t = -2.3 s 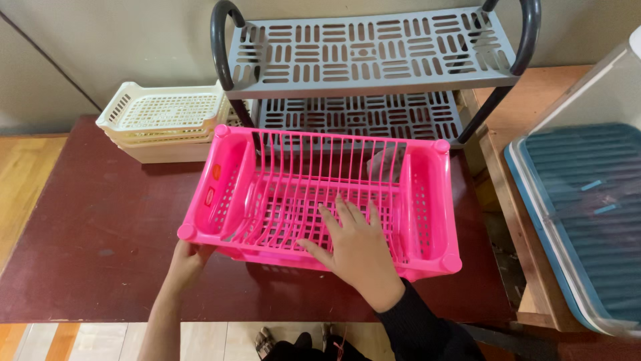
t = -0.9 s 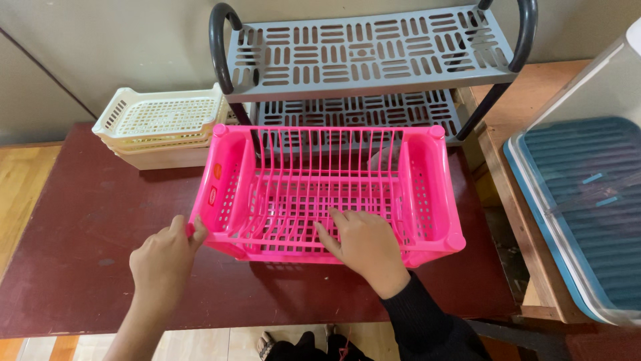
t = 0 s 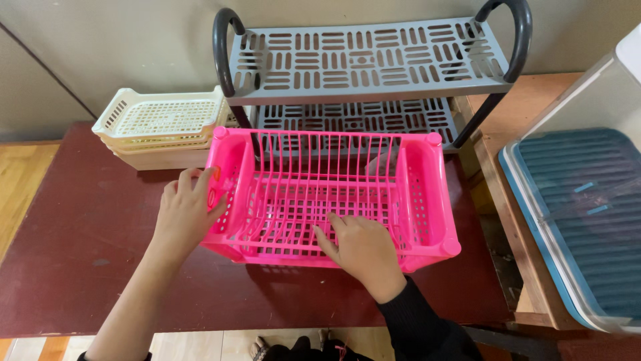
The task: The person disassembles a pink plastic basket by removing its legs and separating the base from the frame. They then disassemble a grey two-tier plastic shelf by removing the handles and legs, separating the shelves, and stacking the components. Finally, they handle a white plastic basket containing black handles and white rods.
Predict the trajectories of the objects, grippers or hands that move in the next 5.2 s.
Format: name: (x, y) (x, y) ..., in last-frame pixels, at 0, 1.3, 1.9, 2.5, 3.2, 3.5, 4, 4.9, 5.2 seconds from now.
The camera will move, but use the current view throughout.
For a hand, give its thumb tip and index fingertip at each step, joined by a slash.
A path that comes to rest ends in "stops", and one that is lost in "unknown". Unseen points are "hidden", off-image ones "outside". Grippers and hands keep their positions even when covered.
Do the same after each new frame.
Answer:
pink slotted dish rack tray: (329, 193) (320, 204) (319, 203) (319, 202) (324, 205) (323, 203) stops
left hand: (224, 203)/(209, 170) (228, 139)/(220, 134) (230, 135)/(217, 138) (237, 165)/(243, 147) (311, 152)/(309, 138) (311, 152)/(309, 137) (310, 152)/(308, 137) (304, 155)/(300, 135) (305, 155)/(300, 134)
right hand: (318, 231)/(334, 217) (310, 157)/(319, 131) (312, 155)/(320, 133) (312, 154)/(319, 135) (426, 144)/(445, 150) (429, 142)/(440, 140) (429, 147)/(438, 136) (419, 156)/(433, 139) (425, 152)/(430, 145)

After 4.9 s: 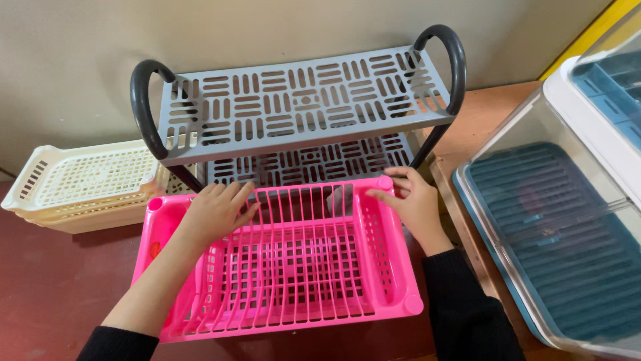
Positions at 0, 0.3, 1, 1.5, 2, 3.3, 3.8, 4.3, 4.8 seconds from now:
pink slotted dish rack tray: (278, 257) (277, 257) (272, 258) (272, 257) (272, 257) (262, 260) (267, 263) stops
small pink round cap: (413, 305) (413, 305) (413, 305) (413, 305) (413, 305) (413, 305) (414, 284) (416, 263) hidden
left hand: (257, 205)/(250, 184) (258, 205)/(249, 183) (254, 206)/(245, 187) (254, 205)/(245, 185) (253, 206)/(245, 185) (241, 209)/(230, 198) (232, 212)/(218, 203) (233, 209)/(221, 199) (236, 210)/(224, 202)
right hand: (376, 194)/(389, 174) (382, 190)/(387, 180) (380, 192)/(385, 176) (377, 192)/(384, 171) (379, 189)/(383, 173) (389, 249)/(426, 263) (391, 248)/(420, 267) (394, 254)/(424, 261) (397, 246)/(420, 264)

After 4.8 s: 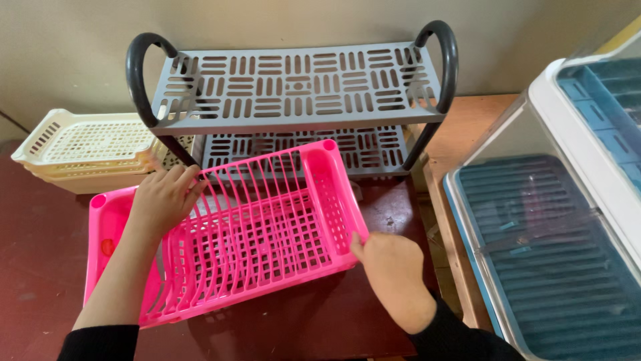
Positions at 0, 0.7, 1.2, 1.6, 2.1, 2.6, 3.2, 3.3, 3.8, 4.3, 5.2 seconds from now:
pink slotted dish rack tray: (225, 233) (231, 240) (233, 239) (240, 224) (236, 228) (235, 225) (223, 212) (219, 208) (199, 193) (195, 188) (202, 192)
pink lattice base basket: (248, 247) (254, 252) (258, 250) (264, 248) (259, 250) stops
left hand: (205, 184)/(194, 174) (204, 189)/(196, 171) (119, 226)/(113, 239) (101, 247)/(124, 254) (53, 301)/(116, 266) (51, 306)/(105, 267) (273, 260)/(289, 239) (276, 251)/(284, 230) (247, 250)/(253, 228) (243, 249)/(246, 224) (232, 261)/(240, 240)
right hand: (355, 236)/(376, 257) (345, 208)/(369, 177) (342, 206)/(333, 212) (357, 199)/(338, 204) (346, 220)/(338, 213) (349, 230)/(339, 220) (341, 216)/(326, 218) (344, 214)/(325, 212) (323, 259)/(307, 249) (309, 258)/(307, 267) (324, 257)/(322, 284)

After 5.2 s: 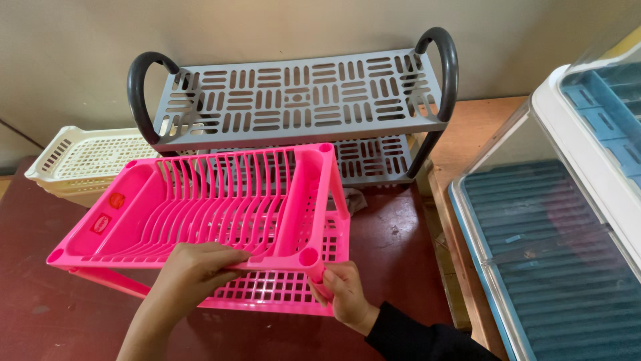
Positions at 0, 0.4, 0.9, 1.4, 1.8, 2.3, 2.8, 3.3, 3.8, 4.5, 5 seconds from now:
pink slotted dish rack tray: (205, 208) (202, 205) (209, 225) (198, 258) (195, 254) (194, 257) (198, 255) (188, 264) (191, 246) (182, 252) (202, 242)
pink lattice base basket: (258, 266) (253, 266) (247, 285) (239, 288) (236, 286) (235, 280) (238, 279) (228, 278) (235, 267) (234, 274) (246, 258)
left hand: (236, 274)/(244, 253) (235, 269)/(241, 248) (241, 304)/(250, 275) (312, 217)/(318, 197) (301, 209)/(301, 201) (302, 213)/(308, 203) (309, 279)/(297, 233) (280, 352)/(278, 320) (297, 321)/(281, 310) (280, 331)/(263, 315) (179, 326)/(147, 312)
right hand: (326, 269)/(326, 295) (337, 249)/(313, 278) (332, 219)/(331, 195) (330, 226)/(325, 207) (327, 223)/(323, 200) (331, 219)/(325, 201) (333, 218)/(333, 199) (336, 245)/(345, 232) (311, 328)/(318, 314) (313, 323)/(320, 302) (330, 310)/(336, 286)

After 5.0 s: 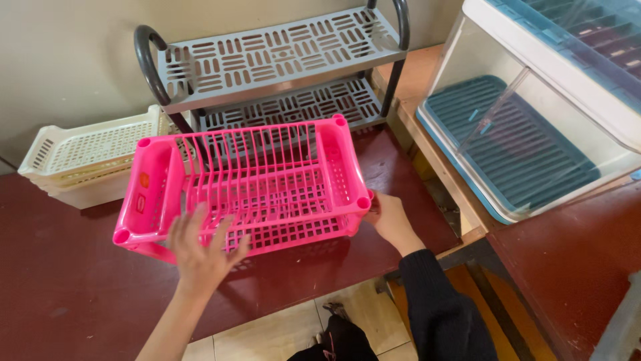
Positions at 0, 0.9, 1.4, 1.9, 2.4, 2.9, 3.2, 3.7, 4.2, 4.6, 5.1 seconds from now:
pink slotted dish rack tray: (240, 178) (267, 177) (270, 157) (265, 135) (289, 115) (258, 94) (155, 107) (48, 182) (84, 248) (108, 240) (94, 232)
pink lattice base basket: (265, 211) (277, 216) stops
left hand: (245, 233)/(225, 214) (182, 241)/(180, 236) (174, 244)/(168, 237) (109, 230)/(122, 200) (184, 175)/(177, 153) (135, 161)/(144, 146) (21, 183)/(30, 176) outside (8, 276)/(20, 260) (35, 264)/(34, 258) (36, 237)/outside
right hand: (359, 212)/(359, 193) (289, 225)/(271, 213) (290, 212)/(269, 201) (306, 192)/(283, 177) (321, 157)/(303, 146) (304, 122)/(284, 112) (236, 115)/(251, 70) (104, 167)/(135, 143) (140, 246)/(161, 225) (179, 232)/(188, 214) (99, 214)/(128, 183)

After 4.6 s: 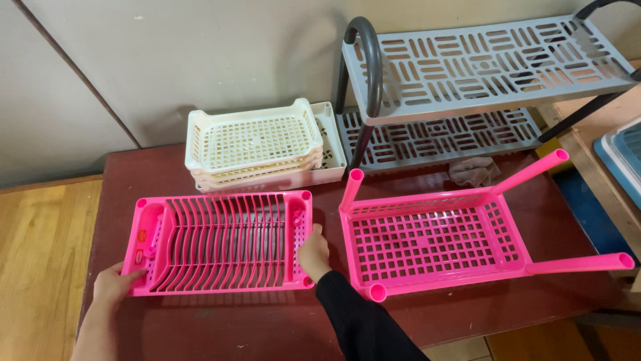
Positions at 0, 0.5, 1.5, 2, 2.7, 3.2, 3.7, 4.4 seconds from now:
pink slotted dish rack tray: (220, 244) (223, 240) (243, 231) stops
pink tube leg: (351, 191) (351, 191) (333, 196) (332, 202) (337, 202) (341, 199) (341, 196) (328, 181)
left hand: (150, 266)/(144, 256) (153, 236)/(118, 213) (340, 184)/(336, 195) (325, 187)/(331, 197) (337, 190)/(337, 203) (348, 194)/(343, 207) (340, 183)/(341, 197) (318, 164)/(319, 171)
right hand: (307, 246)/(313, 226) (262, 232)/(293, 199) (402, 268)/(405, 216) (406, 273)/(407, 218) stops

